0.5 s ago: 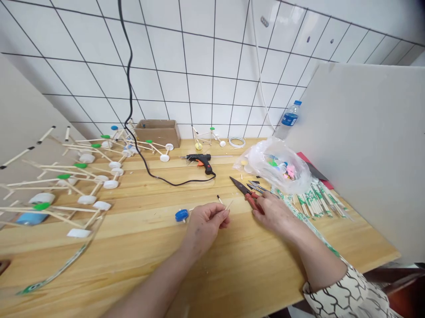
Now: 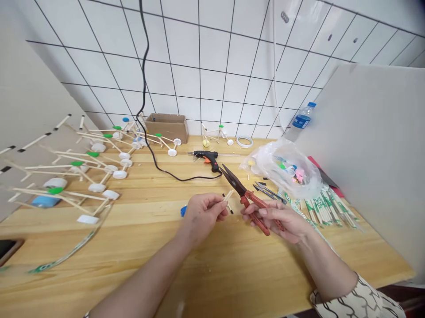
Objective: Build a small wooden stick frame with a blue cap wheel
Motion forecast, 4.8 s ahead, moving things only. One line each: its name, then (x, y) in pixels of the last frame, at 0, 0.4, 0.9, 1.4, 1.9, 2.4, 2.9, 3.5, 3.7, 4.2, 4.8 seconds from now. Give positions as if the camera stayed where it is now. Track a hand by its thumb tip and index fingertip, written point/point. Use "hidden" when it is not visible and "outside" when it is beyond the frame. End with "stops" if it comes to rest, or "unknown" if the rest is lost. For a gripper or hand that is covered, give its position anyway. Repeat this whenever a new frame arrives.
red-handled pliers: (244, 195) (241, 198) (241, 201) (241, 202) (241, 202) (242, 205) (243, 206) (242, 203) (252, 191) stops
short wooden stick: (227, 197) (224, 195) (224, 197) (224, 197) (224, 197) (224, 200) (226, 200) (226, 200) (224, 201) (224, 200) (242, 220)
short wooden stick: (228, 198) (225, 196) (225, 198) (225, 197) (225, 198) (226, 200) (227, 201) (227, 201) (225, 203) (225, 203) (243, 220)
left hand: (229, 203)/(229, 212) (226, 200)/(225, 208) (224, 201)/(225, 210) (223, 202)/(224, 212) (222, 202)/(223, 214) (222, 204)/(222, 216) (222, 206)/(221, 219) (224, 205)/(223, 215) (230, 204)/(228, 210) (232, 202)/(230, 205) (246, 224)/(245, 229)
right hand: (259, 213)/(250, 214) (257, 218)/(244, 214) (254, 221)/(243, 214) (253, 221)/(244, 217) (251, 223)/(246, 222) (250, 231)/(239, 209) (255, 233)/(249, 226) (254, 231)/(246, 219) (255, 218)/(247, 204) (254, 208)/(254, 196) (244, 217)/(242, 218)

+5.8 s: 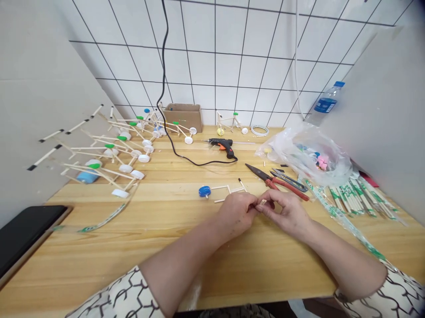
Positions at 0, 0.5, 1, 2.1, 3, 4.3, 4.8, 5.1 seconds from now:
short wooden stick: (261, 203) (260, 203) (258, 199) (254, 193) (251, 197) (252, 190) (227, 164) (209, 160)
short wooden stick: (262, 204) (261, 204) (260, 201) (257, 194) (256, 199) (253, 194) (228, 167) (209, 163)
left hand: (258, 208)/(261, 215) (258, 208)/(259, 216) (257, 209)/(255, 216) (258, 202)/(256, 210) (258, 205)/(253, 210) (252, 202)/(250, 206) (231, 175)/(230, 177) (206, 167)/(206, 171)
right hand: (258, 206)/(260, 210) (257, 206)/(260, 210) (256, 205)/(261, 208) (253, 193)/(258, 194) (251, 196)/(255, 197) (337, 201)/(342, 202) (370, 200)/(361, 197) unknown

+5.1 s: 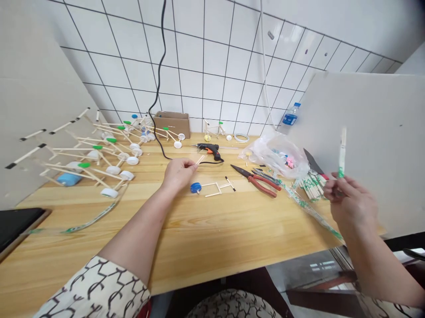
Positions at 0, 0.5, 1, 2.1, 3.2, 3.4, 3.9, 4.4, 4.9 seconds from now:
short wooden stick: (199, 160) (197, 173) (198, 173) hidden (195, 176) stops
short wooden stick: (201, 161) (198, 174) (199, 176) (201, 180) stops
green-printed chopstick wrapper: hidden (236, 149) (224, 159) (208, 170) (232, 213) (230, 212) (223, 209) (215, 213) (203, 214)
long wooden chopstick: hidden (235, 148) (223, 157) (205, 168) (239, 196) (241, 190) (247, 182) (265, 169) (250, 179)
long wooden chopstick: hidden (237, 148) (224, 156) (207, 166) (241, 196) (243, 191) (248, 183) (267, 172) (251, 181)
left hand: (197, 165)/(197, 169) (193, 177)/(193, 180) (194, 177)/(193, 178) (204, 152)/(203, 156) (246, 201)/(241, 211) (244, 200)/(239, 211) (244, 196)/(238, 207) (235, 206)/(225, 216) (220, 210)/(216, 219)

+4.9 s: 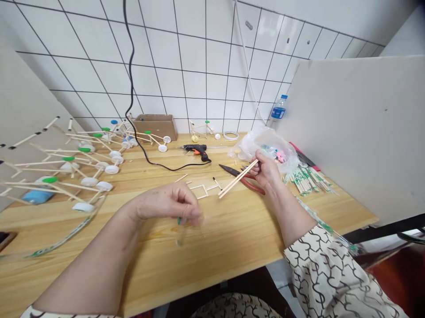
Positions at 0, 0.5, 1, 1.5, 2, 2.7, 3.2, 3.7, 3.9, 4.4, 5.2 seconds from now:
long wooden chopstick: (238, 178) (234, 182) (234, 183) (230, 183) (231, 186) (231, 177) (209, 150) (195, 146) (195, 146) (231, 166) (223, 178)
long wooden chopstick: (239, 180) (235, 184) (235, 185) (232, 185) (232, 188) (235, 187) (258, 152) (251, 161) (249, 163) (245, 164) (236, 166)
left hand: (198, 217)/(196, 226) (202, 292)/(195, 293) (221, 186)/(218, 197) (224, 200)/(219, 211) (228, 206)/(221, 217) (218, 197)/(216, 205) (200, 177)/(198, 180) (189, 171)/(186, 174) (188, 169)/(185, 173) (205, 184)/(206, 188) (179, 182)/(176, 183)
right hand: (256, 149)/(257, 160) (252, 148)/(253, 161) (254, 145)/(253, 161) (252, 147)/(244, 161) (242, 159)/(242, 164) (247, 150)/(248, 162) (271, 147)/(272, 148) (263, 163)/(261, 162) (266, 170)/(262, 170) (225, 176)/(221, 171) (221, 177)/(223, 180)

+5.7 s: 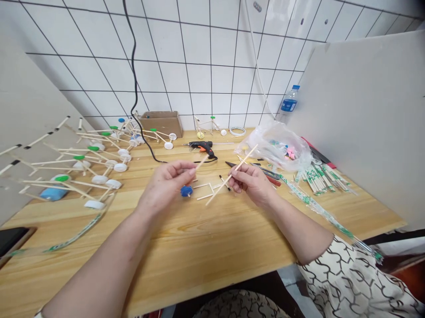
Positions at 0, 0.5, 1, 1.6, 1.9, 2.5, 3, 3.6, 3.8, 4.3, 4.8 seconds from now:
short wooden stick: (201, 163) (224, 181) (220, 189) hidden hidden hidden hidden hidden (224, 192) (227, 190) (228, 192)
long wooden chopstick: (232, 175) (235, 172) (233, 170) (226, 176) (227, 174) (224, 174) (222, 175) (222, 173) (235, 168) (241, 168) (241, 166)
left hand: (198, 169)/(195, 170) (225, 189)/(221, 193) (228, 193)/(225, 198) (224, 211)/(222, 212) (223, 209)/(221, 213) (223, 208)/(220, 211) (222, 208)/(219, 213) (223, 208)/(220, 212) (226, 203)/(225, 205) (226, 203)/(230, 202) (227, 202)/(229, 205)
right hand: (231, 172)/(231, 176) (231, 170)/(232, 175) (223, 184)/(222, 180) (217, 202)/(218, 208) (216, 201)/(220, 207) (215, 201)/(220, 207) (216, 201)/(221, 207) (216, 200)/(222, 208) (220, 191)/(224, 196) (230, 178)/(233, 183) (229, 177)/(234, 183)

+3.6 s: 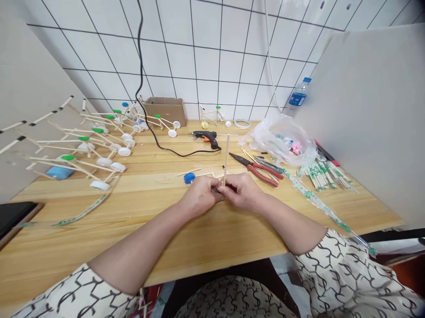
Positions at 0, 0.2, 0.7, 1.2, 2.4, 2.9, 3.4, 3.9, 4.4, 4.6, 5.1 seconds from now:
long wooden chopstick: (226, 163) (240, 158) (246, 158) (247, 156) (246, 153) (242, 151) (247, 154) stops
left hand: (225, 197)/(222, 200) (229, 191)/(228, 193) (230, 191)/(233, 190) (230, 191)/(232, 194) (234, 189)/(233, 194) (233, 187)/(229, 193) (234, 190)/(242, 184) (231, 189)/(234, 192) (233, 192)/(237, 190) (231, 190)/(238, 188) (230, 186)/(234, 189)
right hand: (219, 189)/(225, 196) (224, 179)/(227, 184) (235, 166)/(237, 172) (234, 166)/(238, 172) (229, 175)/(231, 178) (227, 174)/(227, 180) (236, 164)/(235, 171) stops

